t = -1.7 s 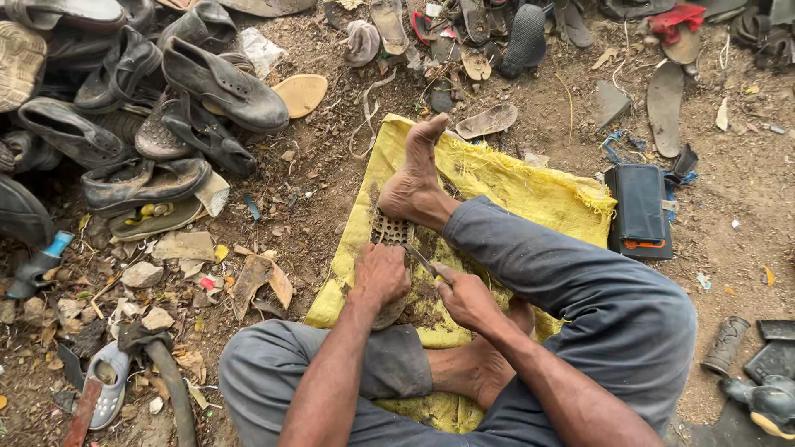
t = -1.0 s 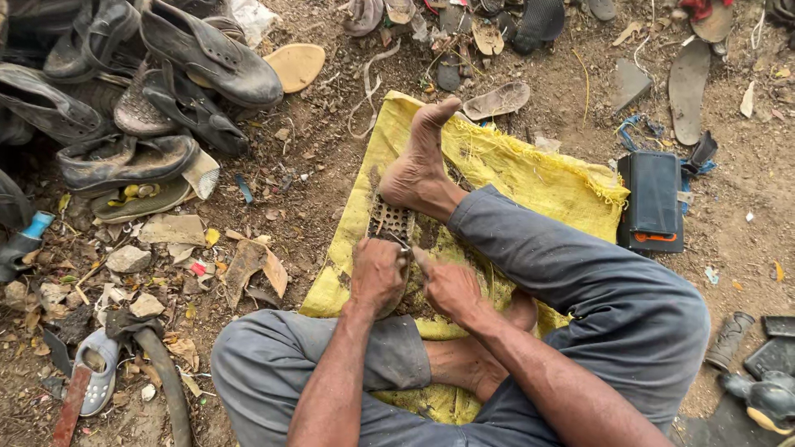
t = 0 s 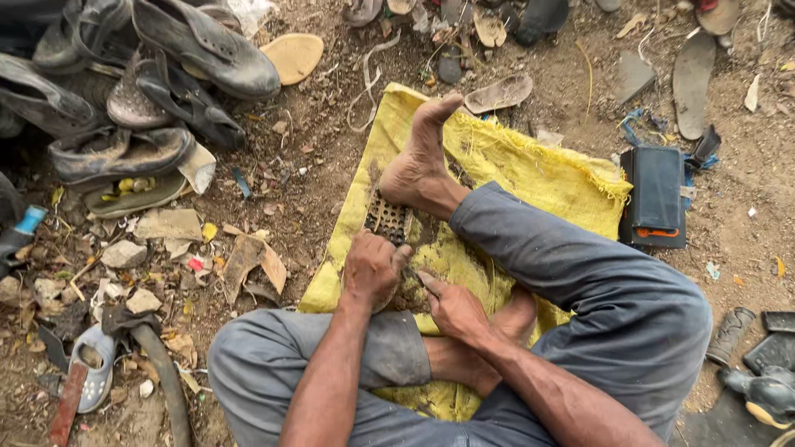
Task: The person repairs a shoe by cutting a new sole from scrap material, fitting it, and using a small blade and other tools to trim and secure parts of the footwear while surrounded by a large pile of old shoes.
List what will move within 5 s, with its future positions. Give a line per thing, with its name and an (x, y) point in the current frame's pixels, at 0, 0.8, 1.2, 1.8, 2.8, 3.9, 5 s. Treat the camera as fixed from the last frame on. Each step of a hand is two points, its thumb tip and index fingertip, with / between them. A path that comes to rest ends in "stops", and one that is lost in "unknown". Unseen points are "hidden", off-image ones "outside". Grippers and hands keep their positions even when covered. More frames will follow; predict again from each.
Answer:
yellow-handled knife: (425, 281) (413, 287) (447, 247) (421, 282) (424, 324) (425, 352) (461, 305)
perforated shoe sole: (388, 238) (388, 241) (384, 246) (386, 254) (390, 249) (405, 255) (396, 249)
worn tan insole: hidden hidden (381, 298) (388, 304) (394, 308) (402, 297) (386, 275)
left hand: (405, 245)/(391, 259) (385, 237)/(387, 248) (401, 282)/(387, 263) (407, 276)/(388, 269) (405, 242)/(392, 266) (390, 230)/(390, 259) (395, 331)/(398, 309)
right hand: (426, 292)/(419, 273) (416, 299)/(409, 271) (457, 267)/(457, 244) (436, 298)/(430, 281) (428, 333)/(422, 303) (429, 369)/(428, 346) (458, 333)/(464, 302)

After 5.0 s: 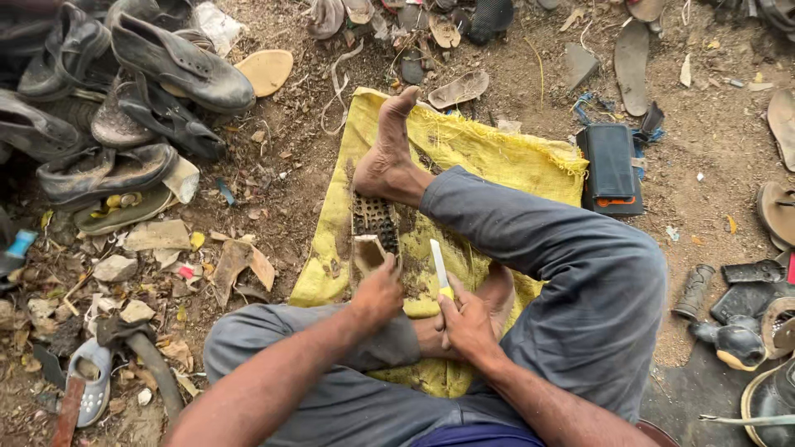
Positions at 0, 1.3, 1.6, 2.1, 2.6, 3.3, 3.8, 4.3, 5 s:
yellow-handled knife: (441, 276) (391, 247) (393, 254) (379, 251) (365, 265) (414, 277) (429, 264) (380, 251) (373, 275)
perforated shoe sole: (376, 232) (314, 218) (312, 216) (313, 215) (311, 208) (318, 219) (326, 267) (316, 252) (358, 252)
worn tan insole: (369, 257) (349, 243) (347, 243) (345, 243) (345, 230) (367, 244) (376, 217) (354, 210) (255, 78)
left hand: (382, 309)/(383, 289) (367, 245)/(370, 246) (363, 248)/(368, 247) (359, 243)/(355, 237) (349, 233)/(344, 226) (357, 241)/(355, 237) (377, 224)/(365, 223) (357, 214)/(350, 224) (372, 117)/(381, 115)
right hand: (439, 300)/(444, 273) (400, 257)/(391, 243) (405, 274)/(398, 254) (380, 273)/(377, 252) (365, 280)/(367, 273) (414, 293)/(414, 268) (439, 282)/(437, 261) (392, 273)/(383, 253) (385, 286)/(379, 267)

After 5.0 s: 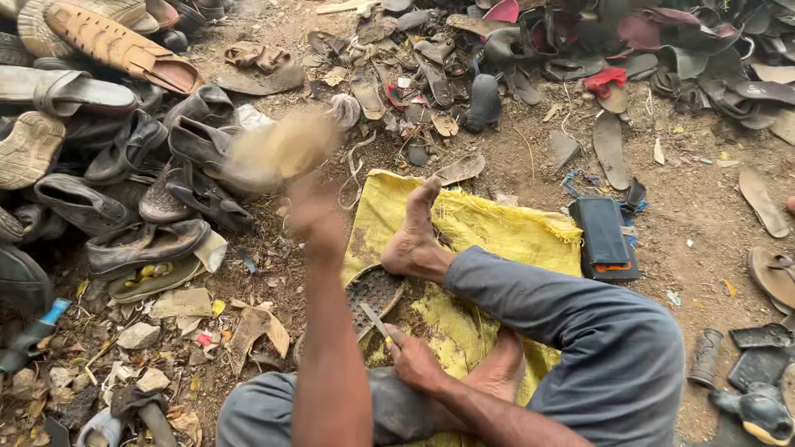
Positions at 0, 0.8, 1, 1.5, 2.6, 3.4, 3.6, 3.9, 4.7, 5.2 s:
yellow-handled knife: (379, 327) (403, 264) (400, 257) (353, 306) (376, 298) (391, 260) (374, 290) (354, 290) (370, 310) (359, 323)
perforated shoe sole: (365, 304) (314, 327) outside hidden hidden hidden hidden hidden hidden hidden
dusty black shoe with brown sole: (147, 246) (147, 246) (147, 246) (147, 246) (312, 284) (340, 285) (336, 287) (337, 285) stops
left hand: (382, 181)/(389, 179) (275, 364)/(271, 363) outside outside/(88, 437) (310, 309)/(284, 288) (329, 294)/(329, 293) (331, 295)/(331, 295) (341, 295)/(333, 288) stops
right hand: (390, 338)/(385, 319) (406, 290)/(401, 272) (402, 277)/(398, 263) (364, 323)/(358, 295) (378, 317)/(380, 296) (400, 285)/(395, 275) (385, 306)/(386, 297) (362, 299)/(366, 298) (384, 324)/(385, 318) (372, 336)/(373, 349)

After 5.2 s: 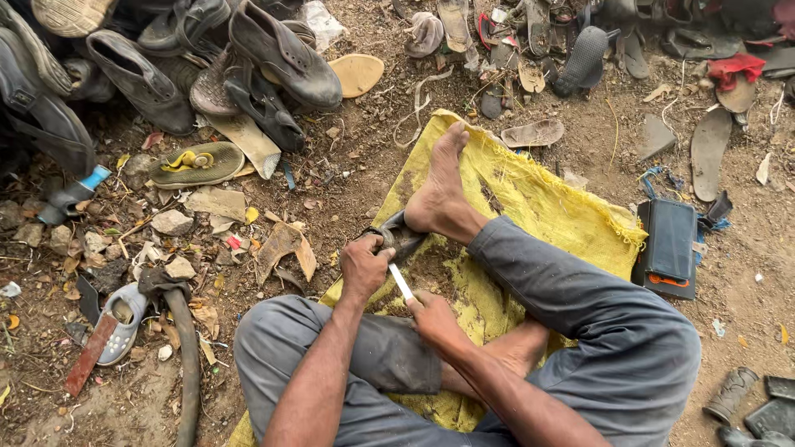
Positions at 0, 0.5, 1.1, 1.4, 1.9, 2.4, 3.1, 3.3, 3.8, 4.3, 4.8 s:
yellow-handled knife: (402, 286) (392, 299) (427, 332) (434, 307) (424, 328) (444, 303) (450, 280) (444, 291) (431, 298) (412, 296) (413, 262)
dusty black shoe with brown sole: (391, 242) (397, 250) (424, 252) (430, 260) (433, 262) (443, 259) (388, 262) (387, 260) (377, 256) (373, 255) (360, 263)
left hand: (392, 251)/(385, 246) (398, 253)/(394, 252) (417, 244)/(419, 245) (417, 243)/(416, 246) (408, 239)/(416, 241) (426, 285)/(426, 250) (441, 265)/(438, 260) (442, 262)/(436, 256) (432, 255)/(425, 254) (421, 244)/(413, 242) (404, 219)/(394, 224)
right hand: (413, 302)/(411, 314) (394, 307)/(392, 304) (430, 343)/(431, 340) (432, 321)/(424, 325) (422, 332)/(421, 330) (442, 304)/(435, 309) (454, 289)/(449, 299) (447, 300)/(449, 306) (435, 304)/(437, 301) (412, 310)/(411, 317) (414, 261)/(421, 270)

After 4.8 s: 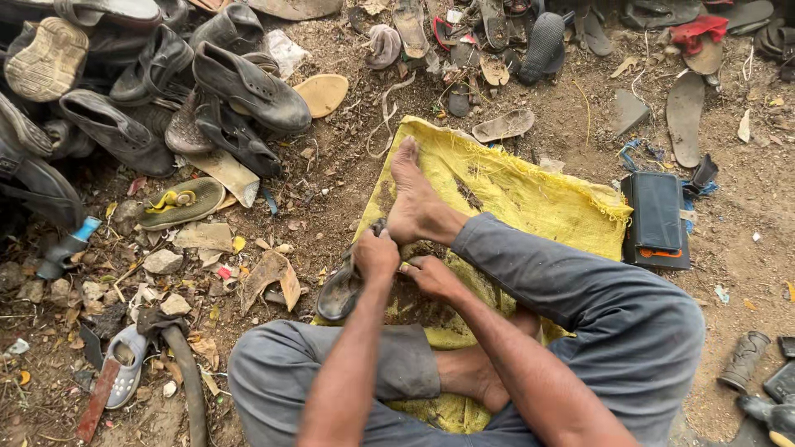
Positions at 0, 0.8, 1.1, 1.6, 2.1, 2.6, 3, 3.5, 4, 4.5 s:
yellow-handled knife: (404, 271) (379, 280) (370, 310) (388, 315) (412, 307) (411, 365) (407, 371) (382, 280) (376, 311) (414, 284)
dusty black shoe with brown sole: (348, 279) (339, 255) (350, 252) (361, 258) (389, 272) (395, 274) (399, 281) (387, 294) stops
black shoe upper: hidden hidden hidden hidden hidden hidden hidden (342, 268) (318, 277) (221, 334)
left hand: (386, 229)/(378, 236) (367, 251)/(362, 247) (359, 245)/(357, 238) (372, 296)/(360, 289) (402, 293)/(395, 288) (402, 288)/(405, 284) (374, 276)/(380, 275) (366, 303)/(341, 301) (358, 306)/(331, 306) (281, 315)/(260, 324)
right hand: (404, 269)/(412, 277) (378, 291)/(383, 294) (381, 330)/(386, 329) (392, 321)/(393, 331) (411, 320)/(416, 327) (412, 383)/(416, 380) (405, 393)/(412, 387) (393, 293)/(382, 277) (389, 321)/(379, 303) (431, 307)/(424, 284)

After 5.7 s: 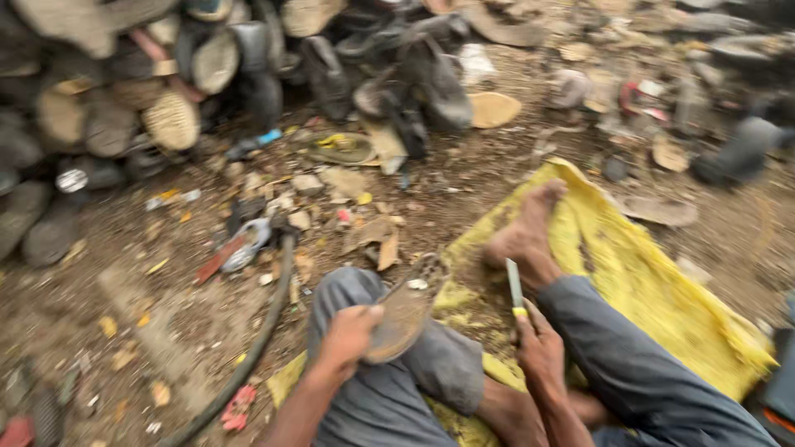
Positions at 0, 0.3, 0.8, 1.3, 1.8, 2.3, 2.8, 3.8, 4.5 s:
yellow-handled knife: (515, 293) (496, 298) (486, 299) (493, 293) (531, 290) (552, 291) (523, 289) (506, 315) (537, 312)
small grey-blue clog: (247, 243) (247, 243) (247, 243) (432, 236) (490, 292) (503, 287) (480, 317) (483, 320) (502, 319)
flat reddish-brown strip: (220, 258) (220, 258) (220, 258) (400, 227) (432, 277) (462, 322) (439, 252) hidden hidden
left hand: (378, 312)/(382, 326) (61, 417)/(64, 403) (249, 231)/(248, 233) (424, 235)/(421, 247) (467, 281)/(469, 268) (451, 308)/(455, 297) (440, 243)/(444, 253) (475, 324)/(471, 321) (430, 249)/(447, 252)
right hand: (522, 319)/(522, 301) (500, 318)/(500, 303) (491, 317)/(493, 304) (473, 320)/(497, 289) (513, 305)/(525, 289) (530, 303)/(548, 291) (514, 308)/(531, 293) (495, 320)/(504, 307) (525, 314)/(531, 310)

